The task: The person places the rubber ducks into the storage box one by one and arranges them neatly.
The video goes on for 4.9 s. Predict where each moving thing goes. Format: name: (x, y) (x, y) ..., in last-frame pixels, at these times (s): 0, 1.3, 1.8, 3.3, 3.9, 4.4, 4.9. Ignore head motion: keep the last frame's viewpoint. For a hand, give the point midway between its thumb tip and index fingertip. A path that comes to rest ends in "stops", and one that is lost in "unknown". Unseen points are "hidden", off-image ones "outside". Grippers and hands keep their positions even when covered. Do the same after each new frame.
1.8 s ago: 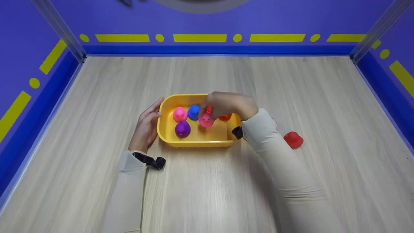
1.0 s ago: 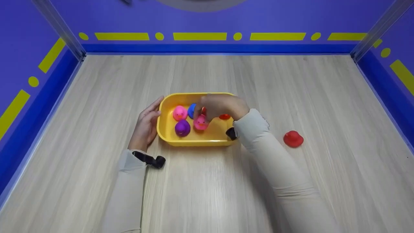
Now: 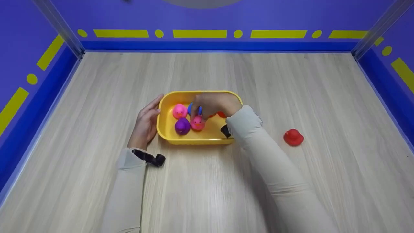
right hand: (200, 125) (199, 126) (199, 124) (225, 116) (242, 118) (249, 120) (254, 126)

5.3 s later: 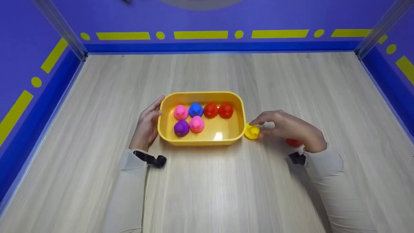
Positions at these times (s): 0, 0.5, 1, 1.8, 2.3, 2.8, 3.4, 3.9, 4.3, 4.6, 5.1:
yellow rubber duck: (252, 131) (252, 131) (253, 131) (253, 133) (255, 131) (257, 127) (258, 122) (255, 117) (251, 116) (245, 113) (237, 113)
right hand: (257, 134) (259, 134) (258, 135) (257, 137) (259, 135) (262, 132) (263, 127) (260, 122) (255, 120) (251, 117) (241, 117)

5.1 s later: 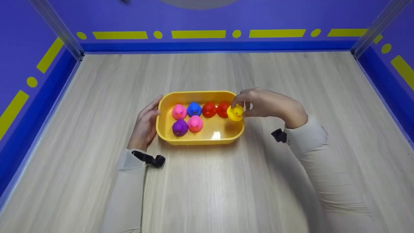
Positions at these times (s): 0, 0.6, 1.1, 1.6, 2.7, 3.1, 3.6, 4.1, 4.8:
yellow rubber duck: (235, 113) (223, 114) (216, 118) (212, 121) stops
right hand: (240, 116) (227, 118) (221, 121) (217, 123) (214, 123) (215, 124) (216, 123) (216, 122) (225, 113)

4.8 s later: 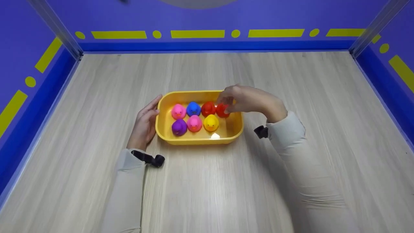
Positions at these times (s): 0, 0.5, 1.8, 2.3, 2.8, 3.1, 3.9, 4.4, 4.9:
red rubber duck: (293, 136) (293, 136) (293, 136) (293, 136) (292, 136) (288, 134) (280, 129) (277, 127) (270, 119)
right hand: (224, 112) (236, 113) (277, 126) (283, 133) (289, 136) (287, 135) (281, 132) (279, 129) (274, 123)

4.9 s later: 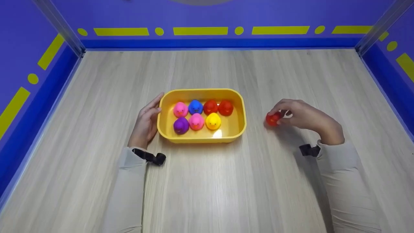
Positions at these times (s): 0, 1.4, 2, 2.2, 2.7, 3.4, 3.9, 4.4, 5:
red rubber duck: (274, 118) (257, 105) (245, 104) (241, 105) (237, 106) (233, 111) (231, 115) (230, 118) (229, 120)
right hand: (277, 122) (259, 110) (248, 110) (244, 111) (240, 112) (236, 116) (234, 118) (235, 121) (232, 122)

